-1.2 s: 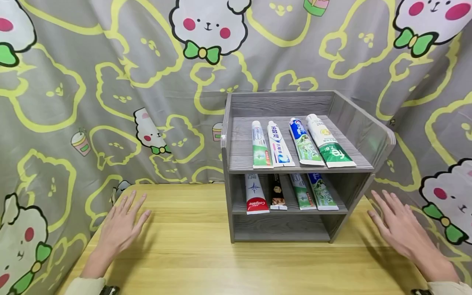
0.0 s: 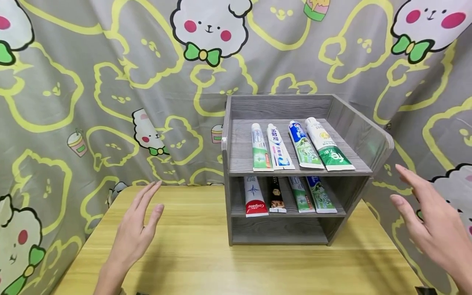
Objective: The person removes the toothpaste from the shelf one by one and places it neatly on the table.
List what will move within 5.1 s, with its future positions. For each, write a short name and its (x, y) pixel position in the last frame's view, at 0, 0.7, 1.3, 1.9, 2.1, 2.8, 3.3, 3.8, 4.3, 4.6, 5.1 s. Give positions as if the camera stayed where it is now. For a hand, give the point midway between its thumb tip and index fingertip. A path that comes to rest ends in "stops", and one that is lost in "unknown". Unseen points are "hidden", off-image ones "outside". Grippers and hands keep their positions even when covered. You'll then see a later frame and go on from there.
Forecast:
small white and green toothpaste tube: (260, 147) (260, 147) (260, 147) (260, 147) (260, 147) (259, 145) (259, 143) (257, 142) (255, 136) (259, 130) (257, 126)
left hand: (160, 195) (183, 189) (235, 190) (270, 160) (272, 152) (268, 141) (265, 142) (263, 140) (262, 134) (265, 131) (264, 130)
right hand: (400, 183) (397, 159) (397, 135) (386, 126) stops

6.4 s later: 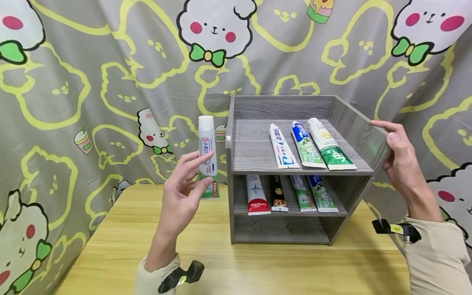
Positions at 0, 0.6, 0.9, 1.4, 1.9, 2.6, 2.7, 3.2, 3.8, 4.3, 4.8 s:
small white and green toothpaste tube: (208, 157) (206, 176) (201, 181) (203, 188) (207, 194) (211, 204) (211, 205) (213, 208) stops
left hand: (212, 168) (205, 184) (201, 187) (202, 191) (206, 197) (210, 205) (210, 206) (214, 210) (213, 211) (211, 210) (208, 204)

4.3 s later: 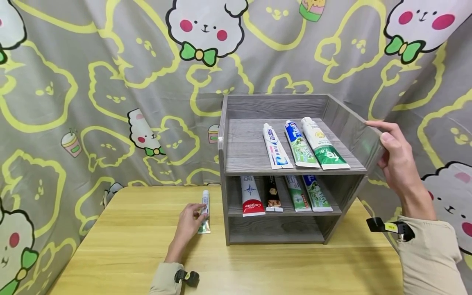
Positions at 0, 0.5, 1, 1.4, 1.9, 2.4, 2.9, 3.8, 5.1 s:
left hand: (206, 212) (202, 206) (203, 200) (206, 200) (226, 202) (254, 188) (269, 162) (284, 146) (278, 146)

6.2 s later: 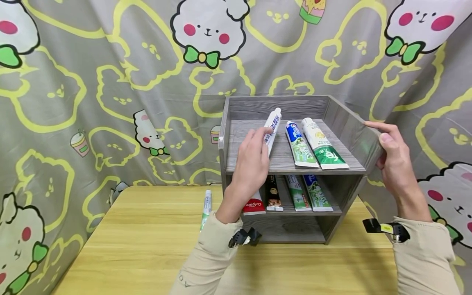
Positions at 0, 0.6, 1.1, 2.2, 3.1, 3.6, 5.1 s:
white toothpaste tube with blue lettering: (269, 134) (261, 119) (256, 123) (215, 156) (189, 176) (185, 185) (192, 205)
left hand: (269, 136) (265, 129) (263, 139) (213, 175) (188, 188) (186, 195) (191, 214)

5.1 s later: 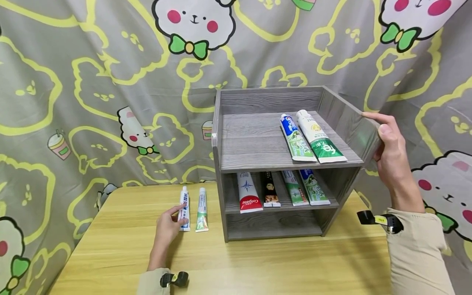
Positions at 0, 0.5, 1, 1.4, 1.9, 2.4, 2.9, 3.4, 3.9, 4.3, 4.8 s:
blue and green Crest toothpaste tube: (296, 138) (296, 138) (296, 138) (296, 138) (296, 138) (296, 138) (296, 138) (296, 138) (296, 138) (295, 137) (286, 134)
left hand: (184, 214) (184, 216) (182, 210) (182, 204) (192, 207) (235, 212) (279, 173) (299, 143) (307, 134) (306, 135) (299, 135)

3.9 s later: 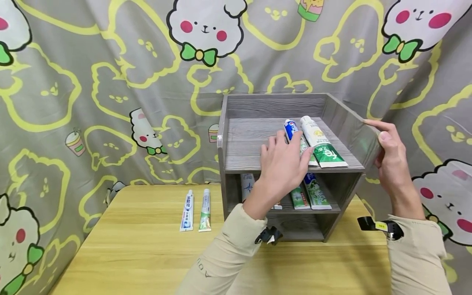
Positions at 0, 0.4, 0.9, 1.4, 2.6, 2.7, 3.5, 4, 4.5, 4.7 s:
blue and green Crest toothpaste tube: (299, 143) (298, 141) (289, 139) (283, 134) (283, 142) (282, 144) (273, 175) (254, 185) (222, 186) (208, 184)
left hand: (308, 139) (308, 140) (301, 139) (291, 131) (283, 144) (282, 148) (273, 186) (255, 200) (221, 202) (205, 199)

